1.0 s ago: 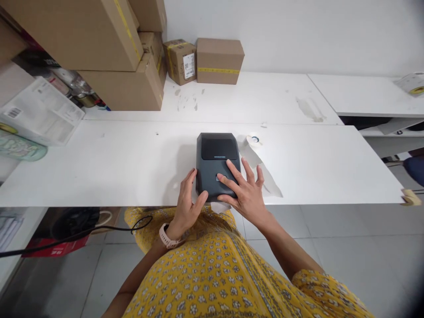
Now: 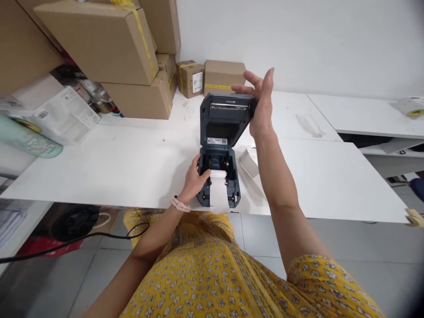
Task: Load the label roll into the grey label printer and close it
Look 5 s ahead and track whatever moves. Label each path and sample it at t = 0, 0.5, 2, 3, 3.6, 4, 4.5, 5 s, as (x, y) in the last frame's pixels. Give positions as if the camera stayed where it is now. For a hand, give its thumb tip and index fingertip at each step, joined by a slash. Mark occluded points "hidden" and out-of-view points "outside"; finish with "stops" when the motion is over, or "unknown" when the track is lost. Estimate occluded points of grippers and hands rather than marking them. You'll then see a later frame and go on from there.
large white label roll: (252, 155) (252, 155) (252, 155) (252, 155) (242, 151) (214, 167) stops
small white paper roll: (218, 174) (217, 173) (307, 176) hidden hidden (269, 166) stops
right hand: (271, 70)/(241, 73) (217, 158)/(214, 161) (309, 176)/(308, 162) (269, 156)/(270, 143) (232, 166)/(228, 146) (210, 176)/(207, 159) (211, 205)/(206, 183) (208, 213)/(204, 190)

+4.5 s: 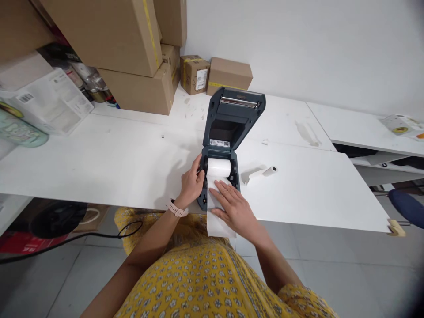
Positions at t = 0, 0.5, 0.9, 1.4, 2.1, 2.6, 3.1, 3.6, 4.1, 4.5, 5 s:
grey label printer with hinged lid: (223, 146) (223, 146) (223, 146) (223, 147) (221, 176) (221, 176) (221, 176) (221, 176) (221, 176) (221, 177) (226, 173)
left hand: (203, 170)/(201, 155) (205, 170)/(203, 156) (223, 221)/(229, 207) (215, 229)/(221, 226) (208, 192)/(195, 172) (212, 195)/(200, 174) (221, 231)/(217, 233) (215, 230)/(210, 234) (198, 201)/(195, 206) (198, 210)/(195, 187) (196, 194)/(200, 174)
right hand: (212, 210)/(208, 187) (207, 217)/(206, 195) (248, 200)/(239, 198) (279, 111)/(256, 106) (235, 205)/(230, 196) (239, 207)/(229, 197) (235, 202)/(224, 194) (231, 199)/(222, 191) (227, 196)/(223, 189) (249, 205)/(245, 187) (262, 198)/(255, 171)

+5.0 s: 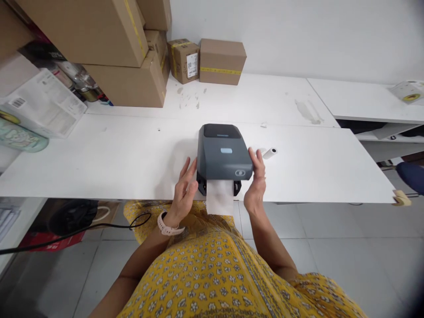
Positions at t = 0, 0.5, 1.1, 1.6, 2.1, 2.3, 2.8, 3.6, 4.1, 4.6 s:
grey label printer with hinged lid: (223, 157) (220, 133) stops
large white label roll: (217, 155) (217, 155) (215, 155) (236, 151) (249, 141) (247, 146) stops
small white paper roll: (270, 154) (270, 154) (270, 154) hidden hidden hidden (272, 154) (215, 168) stops
left hand: (195, 179)/(197, 160) (202, 161)/(197, 148) (200, 162)/(201, 153) (201, 162)/(200, 151) (200, 162)/(201, 151) (200, 162)/(201, 150) (201, 163)/(202, 150) (203, 164)/(206, 154) (203, 164)/(205, 154) (208, 158)/(204, 153)
right hand: (259, 176)/(251, 151) (254, 69)/(248, 65) (214, 154)/(210, 143) (240, 166)/(226, 131) (245, 147)/(242, 127) (254, 146)/(253, 128) (266, 156)/(267, 149) (210, 169)/(205, 160) (214, 166)/(208, 161) (215, 165)/(211, 165)

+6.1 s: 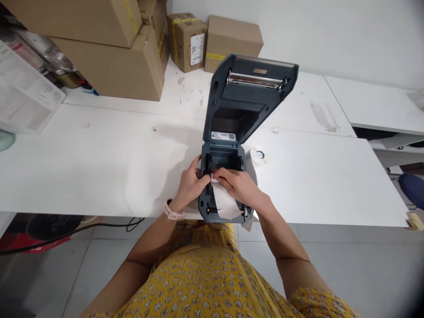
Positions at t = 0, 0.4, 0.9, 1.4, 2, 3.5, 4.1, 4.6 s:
grey label printer with hinged lid: (229, 137) (229, 137) (229, 137) (229, 137) (229, 137) (231, 142) (228, 176) (228, 180)
left hand: (207, 175)/(204, 155) (210, 174)/(204, 156) (208, 175)/(205, 155) (209, 174)/(204, 155) (213, 173)/(204, 155) (217, 226)/(199, 191) (227, 235)/(229, 248) (222, 228)/(227, 243)
right hand: (219, 178)/(214, 179) (219, 190)/(211, 185) (221, 201)/(210, 186) (214, 221)/(210, 199) (212, 233)/(213, 205) (326, 84)/(266, 80) (252, 215)/(247, 202) (249, 220)/(246, 208)

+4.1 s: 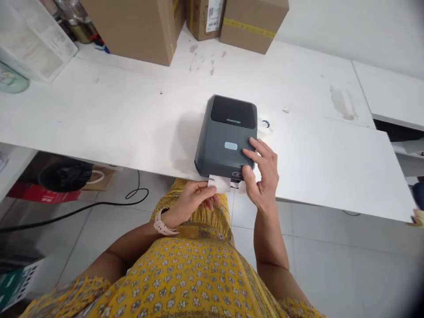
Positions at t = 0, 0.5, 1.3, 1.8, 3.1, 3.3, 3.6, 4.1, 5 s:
grey label printer with hinged lid: (229, 138) (228, 140) (228, 139) (229, 140) (229, 140) (233, 134) (234, 121) (232, 100) (232, 100)
small white paper roll: (222, 142) (222, 142) (222, 142) (222, 142) (222, 142) (222, 142) (222, 142) (222, 142) (305, 133)
left hand: (219, 187)/(219, 200) (215, 181)/(218, 197) (215, 160)/(202, 136) (205, 190)/(209, 203) (201, 158)/(202, 132) (193, 145)/(201, 119) (206, 98)/(204, 86) (218, 131)/(209, 99) (211, 133)/(208, 97)
right hand: (246, 166)/(243, 151) (243, 173)/(241, 157) (246, 174)/(237, 159) (243, 172)/(238, 162) (237, 172)/(234, 151) (278, 173)/(279, 132) (296, 101)/(328, 34) (252, 66)/(252, 56) (311, 134)/(305, 117)

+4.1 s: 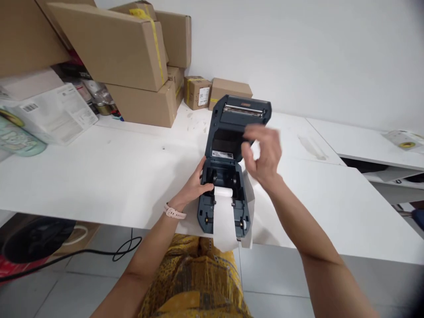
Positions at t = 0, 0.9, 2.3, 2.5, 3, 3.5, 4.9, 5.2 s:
grey label printer with hinged lid: (227, 159) (227, 159) (227, 159) (227, 159) (227, 159) hidden (226, 191) (226, 191)
large white label roll: (256, 175) (256, 175) hidden (222, 179) (220, 183) (222, 183) hidden hidden
small white paper roll: (223, 192) (292, 183) hidden hidden hidden (269, 188) stops
left hand: (217, 184)/(207, 155) (211, 185)/(206, 154) (211, 185)/(205, 155) (210, 186)/(206, 155) (207, 186)/(210, 160) (206, 180)/(209, 162) (205, 234)/(207, 230) (222, 244)/(219, 269)
right hand: (240, 142)/(238, 134) (297, 186)/(287, 171) unknown

